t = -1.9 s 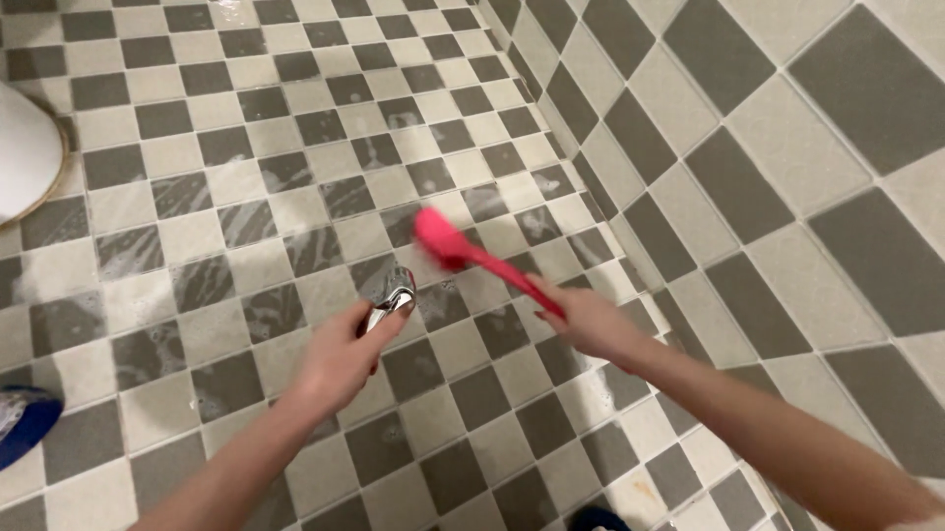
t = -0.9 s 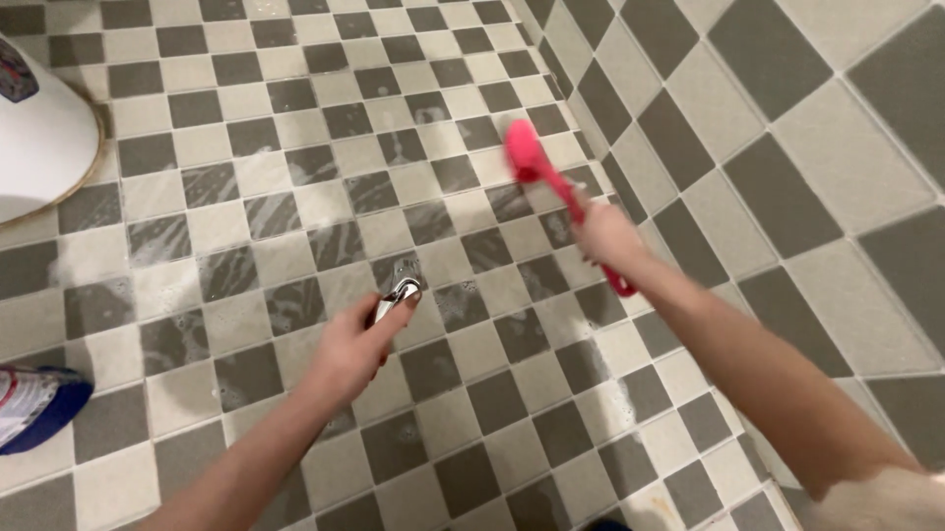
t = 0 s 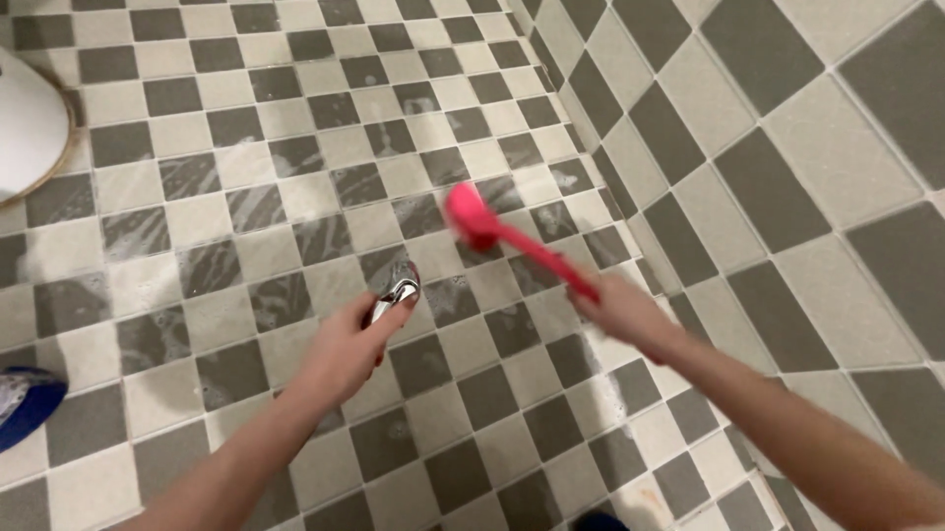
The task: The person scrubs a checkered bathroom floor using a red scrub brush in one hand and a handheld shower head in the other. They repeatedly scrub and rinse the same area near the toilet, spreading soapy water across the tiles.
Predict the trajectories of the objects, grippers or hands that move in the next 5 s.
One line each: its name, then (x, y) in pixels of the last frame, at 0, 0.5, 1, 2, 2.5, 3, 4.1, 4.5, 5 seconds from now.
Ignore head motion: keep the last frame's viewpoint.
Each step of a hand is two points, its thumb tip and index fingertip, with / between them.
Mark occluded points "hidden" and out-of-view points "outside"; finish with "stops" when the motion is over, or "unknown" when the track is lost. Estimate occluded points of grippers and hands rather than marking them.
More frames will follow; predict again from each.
red scrub brush: (526, 245) (537, 281) (566, 295) (615, 254) (620, 241) (616, 241) (601, 233) (549, 272) (543, 275)
chrome handheld shower head: (396, 292) (411, 294) (437, 299) (428, 288) (428, 285) (432, 288) (423, 274) (399, 251) (379, 217)
left hand: (417, 307)/(398, 332) (430, 314)/(406, 339) (457, 320)/(422, 347) (448, 306)/(424, 334) (445, 306)/(422, 333) (447, 295)/(415, 333) (433, 284)/(419, 316) (409, 265)/(402, 293) (388, 232)/(392, 239)
right hand: (564, 314)/(571, 307) (583, 350)/(565, 300) (598, 368)/(583, 314) (615, 297)/(635, 309) (626, 297)/(631, 257) (637, 286)/(642, 247) (622, 275)/(623, 236) (587, 322)/(574, 273) (578, 325)/(567, 277)

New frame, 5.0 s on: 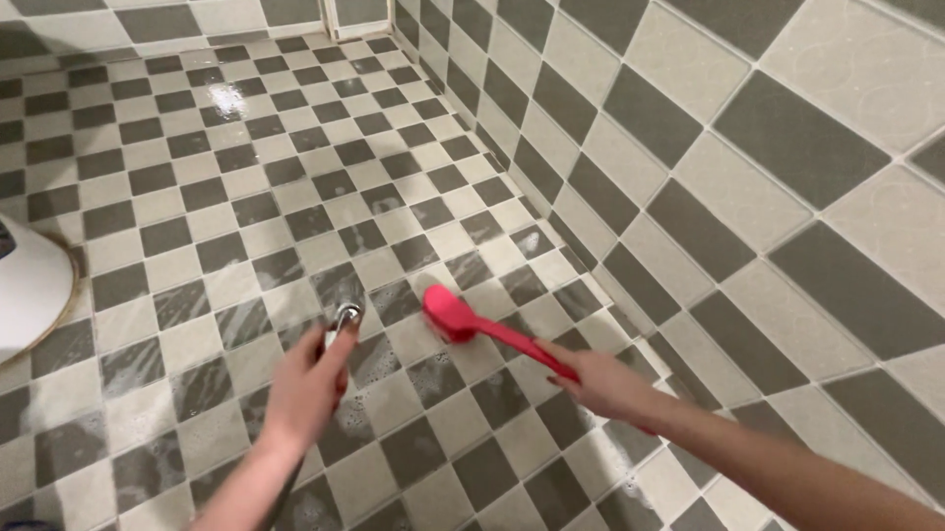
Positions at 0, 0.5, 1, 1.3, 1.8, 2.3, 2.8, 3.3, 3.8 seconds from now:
red scrub brush: (511, 339) (502, 317) (523, 291) (546, 278) (550, 288) (522, 305) (546, 297) (530, 311) (571, 303)
chrome handheld shower head: (344, 316) (337, 284) (342, 292) (367, 297) (378, 292) (380, 291) (376, 292) (375, 293) (387, 299)
left hand: (352, 328)/(361, 333) (350, 297)/(349, 329) (353, 306)/(357, 335) (368, 312)/(380, 341) (384, 309)/(388, 335) (384, 306)/(391, 333) (382, 308)/(383, 339) (380, 310)/(385, 336) (394, 312)/(396, 341)
right hand: (551, 383)/(535, 337) (530, 370)/(521, 338) (536, 345)/(539, 324) (568, 310)/(559, 270) (578, 322)/(565, 288) (562, 339)/(547, 323) (577, 330)/(566, 290) (563, 351)/(545, 307) (596, 338)/(588, 300)

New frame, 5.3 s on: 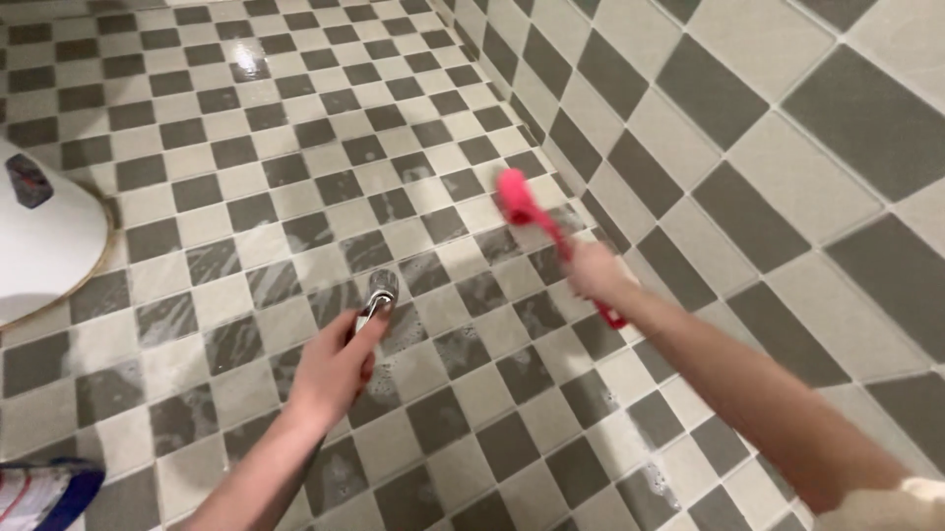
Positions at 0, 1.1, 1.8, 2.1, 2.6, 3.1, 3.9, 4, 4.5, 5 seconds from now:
red scrub brush: (551, 230) (406, 263) (410, 304) (412, 280) (388, 283) (378, 264) (312, 362) (312, 335) (301, 349) (316, 336)
chrome handheld shower head: (376, 299) (259, 354) (259, 367) (258, 365) (256, 370) (260, 369) (260, 374) (269, 377) (274, 376) (262, 374)
left hand: (389, 321)/(379, 351) (276, 364)/(272, 405) (281, 379)/(278, 415) (277, 376)/(278, 408) (275, 380)/(277, 416) (267, 391)/(276, 418) (270, 389)/(277, 419) (282, 393)/(286, 421) (285, 393)/(287, 423) (271, 388)/(276, 418)
right hand: (561, 279)/(567, 273) (414, 311)/(426, 293) (441, 353)/(448, 340) (436, 326)/(425, 288) (418, 332)/(403, 294) (394, 294)/(387, 273) (379, 389)/(341, 359) (372, 370)/(349, 346) (362, 382)/(348, 364) (382, 367)/(358, 343)

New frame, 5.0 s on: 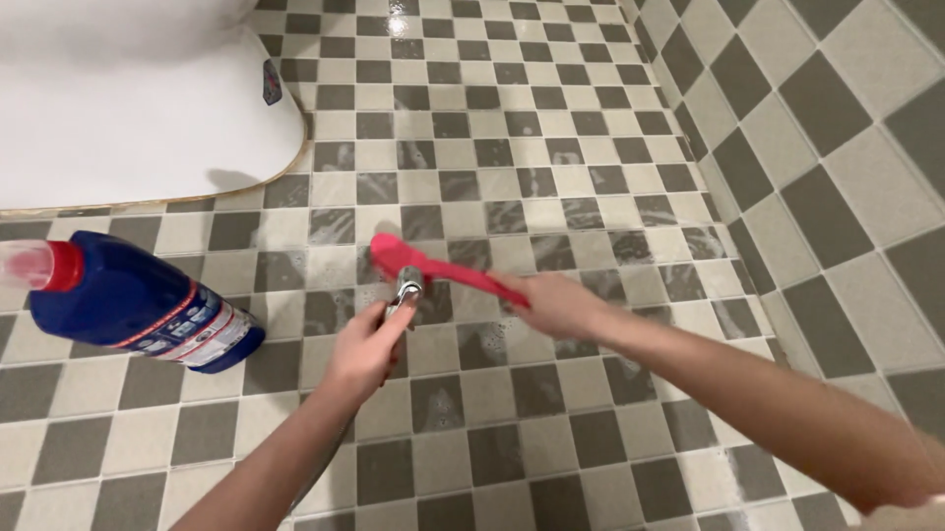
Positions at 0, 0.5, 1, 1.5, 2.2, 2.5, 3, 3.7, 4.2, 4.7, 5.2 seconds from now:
red scrub brush: (458, 274) (433, 290) (485, 264) (556, 240) (554, 320) (648, 255) (599, 278) (568, 244) (525, 250) (475, 275) (446, 297)
chrome handheld shower head: (406, 292) (402, 293) (405, 299) (407, 302) (431, 311) (434, 315) (447, 317) (436, 309) (415, 299) (402, 296) (396, 298)
left hand: (413, 306)/(405, 334) (414, 310)/(402, 336) (410, 315)/(402, 342) (415, 317)/(407, 341) (439, 326)/(423, 352) (442, 329)/(425, 358) (457, 336)/(438, 367) (444, 324)/(431, 351) (423, 313)/(411, 340) (413, 312)/(405, 341) (408, 316)/(400, 343)
right hand: (509, 321)/(489, 293) (476, 328)/(450, 294) (525, 312)/(509, 292) (583, 287)/(588, 294) (590, 381)/(574, 342) (650, 292)/(665, 308) (628, 330)/(635, 339) (587, 285)/(578, 255) (550, 300)/(540, 266) (515, 324)/(503, 307) (489, 343)/(479, 323)

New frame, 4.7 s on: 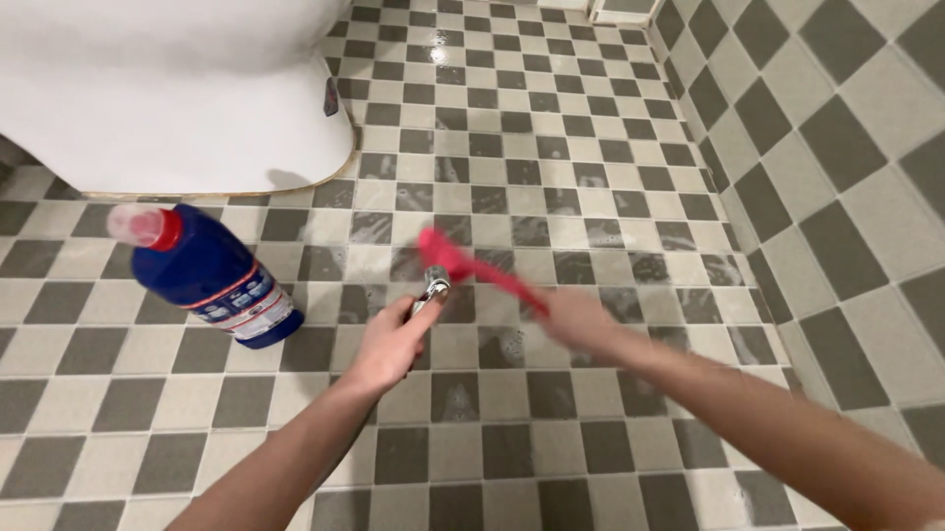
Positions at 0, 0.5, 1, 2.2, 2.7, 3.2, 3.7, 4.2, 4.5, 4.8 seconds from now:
red scrub brush: (499, 279) (472, 295) (452, 310) (442, 232) (450, 228) (480, 248) (516, 289) (522, 330) (617, 281) (579, 333)
chrome handheld shower head: (433, 289) (427, 291) (419, 295) (398, 307) (400, 310) (406, 314) (417, 316) (436, 314) (445, 320) (460, 324)
left hand: (442, 304)/(431, 332) (437, 307)/(426, 333) (430, 306)/(415, 332) (408, 316)/(396, 344) (411, 317)/(393, 350) (416, 323)/(400, 351) (426, 328)/(410, 353) (442, 326)/(427, 351) (451, 331)/(438, 356) (467, 337)/(453, 359)
right hand: (533, 327)/(523, 310) (508, 340)/(500, 323) (501, 362)/(495, 346) (458, 274)/(456, 255) (468, 273)/(466, 252) (514, 290)/(509, 281) (560, 341)/(545, 309) (569, 380)/(545, 338) (625, 326)/(636, 335) (624, 393)/(607, 364)

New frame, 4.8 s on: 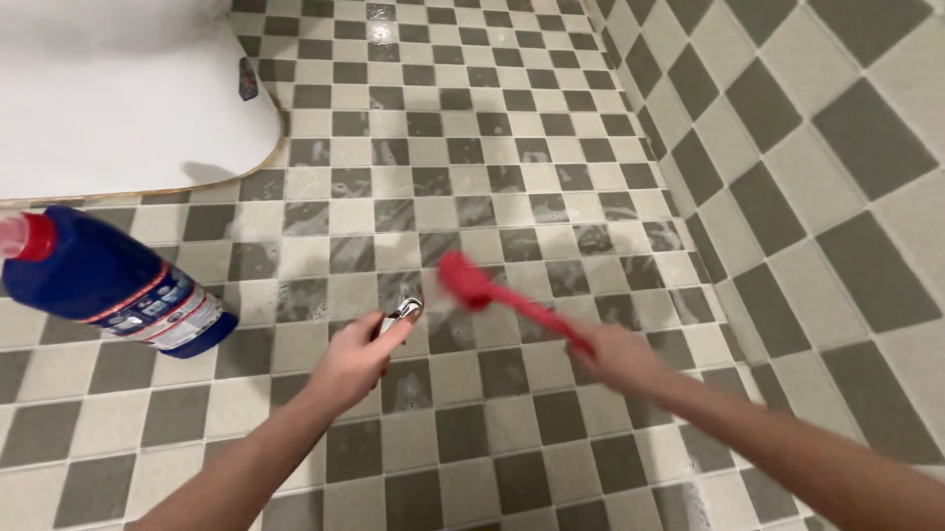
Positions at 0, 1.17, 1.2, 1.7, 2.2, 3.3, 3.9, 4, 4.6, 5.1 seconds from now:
red scrub brush: (526, 308) (564, 315) (573, 306) (572, 324) (583, 309) (602, 240) (523, 240) (485, 284) (408, 296) (312, 267)
chrome handheld shower head: (403, 310) (449, 310) (450, 311) (464, 306) (468, 309) (419, 303) (378, 313) (370, 315) (321, 338) (273, 348)
left hand: (410, 323)/(399, 346) (460, 328)/(434, 356) (462, 328)/(436, 356) (473, 323)/(448, 350) (478, 326)/(451, 354) (430, 319)/(414, 348) (386, 324)/(378, 352) (379, 330)/(368, 357) (330, 351)/(320, 386) (285, 359)/(281, 394)
right hand: (570, 362)/(555, 335) (605, 370)/(590, 331) (610, 367)/(596, 330) (610, 381)/(595, 340) (617, 356)/(607, 316) (611, 292)/(622, 293) (540, 282)/(553, 289) (518, 333)/(506, 299) (448, 336)/(423, 290) (343, 298)/(329, 262)

